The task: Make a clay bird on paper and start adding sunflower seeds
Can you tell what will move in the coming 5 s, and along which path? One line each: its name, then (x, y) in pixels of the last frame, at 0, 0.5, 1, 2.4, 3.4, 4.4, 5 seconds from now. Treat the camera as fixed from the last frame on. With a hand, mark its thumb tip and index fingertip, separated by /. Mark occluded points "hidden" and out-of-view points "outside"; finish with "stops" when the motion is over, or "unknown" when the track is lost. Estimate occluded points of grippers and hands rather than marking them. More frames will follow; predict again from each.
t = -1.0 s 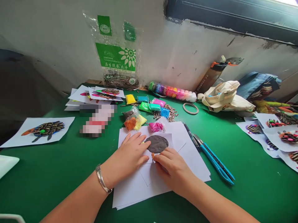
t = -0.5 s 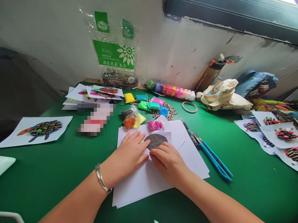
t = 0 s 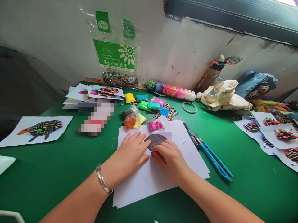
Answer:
left hand: (146, 154)/(152, 144) (146, 154)/(152, 144) (146, 154)/(152, 145) (152, 151)/(152, 146) (151, 149)/(153, 144) (152, 160)/(153, 161) (151, 165)/(156, 159)
right hand: (155, 151)/(154, 155) (156, 152)/(154, 157) (156, 153)/(154, 158) (161, 154)/(158, 159) (159, 158)/(155, 160) (170, 141)/(166, 143) (169, 141)/(167, 143)

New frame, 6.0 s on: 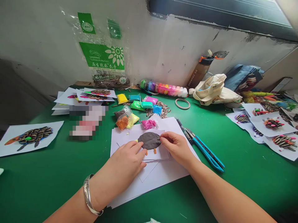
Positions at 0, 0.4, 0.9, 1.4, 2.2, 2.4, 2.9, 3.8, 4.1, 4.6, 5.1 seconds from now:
left hand: (142, 162)/(147, 156) (143, 164)/(147, 157) (140, 160)/(138, 165) (141, 159)/(140, 161) (141, 161)/(143, 158) (142, 161)/(144, 158) (147, 162)/(152, 154) (150, 160)/(155, 152) (150, 160)/(155, 150) stops

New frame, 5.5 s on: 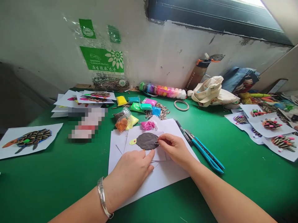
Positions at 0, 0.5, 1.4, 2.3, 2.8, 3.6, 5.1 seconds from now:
striped sunflower seed: (156, 142) (156, 142) (156, 142) (157, 140) (164, 134) (153, 135) (142, 141)
left hand: (150, 165)/(155, 154) (146, 166)/(151, 156) (147, 165)/(153, 155) (136, 142)/(139, 141) (137, 150)/(139, 151) (137, 153)/(141, 149) (139, 153)/(141, 152)
right hand: (160, 141)/(157, 143) (159, 141)/(157, 143) (159, 141)/(156, 144) (160, 140)/(158, 140) (165, 134)/(163, 133) (158, 135)/(153, 134) (147, 139)/(142, 141)

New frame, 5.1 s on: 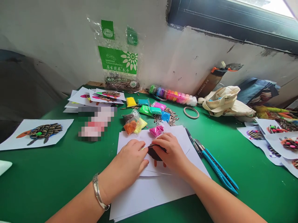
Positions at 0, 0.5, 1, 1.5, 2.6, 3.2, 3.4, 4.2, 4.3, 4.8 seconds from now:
striped sunflower seed: hidden hidden hidden hidden (170, 120) (160, 136) (155, 143) (149, 148) (149, 148) (152, 149)
right hand: (156, 145)/(151, 146) (155, 144)/(153, 149) (155, 144)/(154, 148) (165, 135)/(161, 134) (170, 120)/(166, 121) (165, 132)/(162, 134) (161, 143)/(155, 146) (156, 154)/(151, 152) (155, 153)/(151, 152) (157, 147)/(159, 154)

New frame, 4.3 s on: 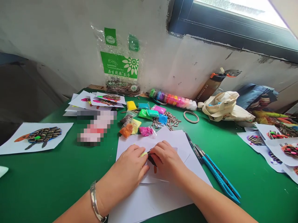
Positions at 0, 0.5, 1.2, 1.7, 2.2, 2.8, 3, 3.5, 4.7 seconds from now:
striped sunflower seed: hidden hidden hidden hidden hidden hidden hidden (168, 126) (162, 153)
left hand: (148, 165)/(148, 166) (147, 165)/(149, 164) (147, 166)/(152, 161) (146, 166)/(150, 163) (148, 165)/(150, 163) (147, 166)/(150, 160) (147, 166)/(151, 160) stops
right hand: (155, 159)/(151, 158) (158, 153)/(159, 160) (159, 151)/(155, 157) (158, 150)/(154, 155) (154, 148)/(155, 153) (171, 133)/(168, 135) (172, 128)/(169, 129) (171, 127)/(167, 127) (165, 155)/(161, 155)

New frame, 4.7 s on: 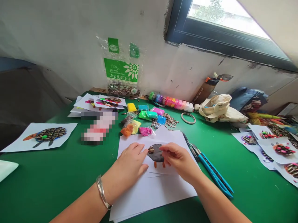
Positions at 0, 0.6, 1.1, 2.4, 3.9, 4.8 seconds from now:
striped sunflower seed: (161, 151) (156, 156) (149, 155) stops
right hand: (163, 152)/(159, 152) (161, 158)/(155, 159) (154, 153)/(149, 155) (155, 154)/(151, 156) (163, 149)/(161, 154) (175, 126)/(170, 125)

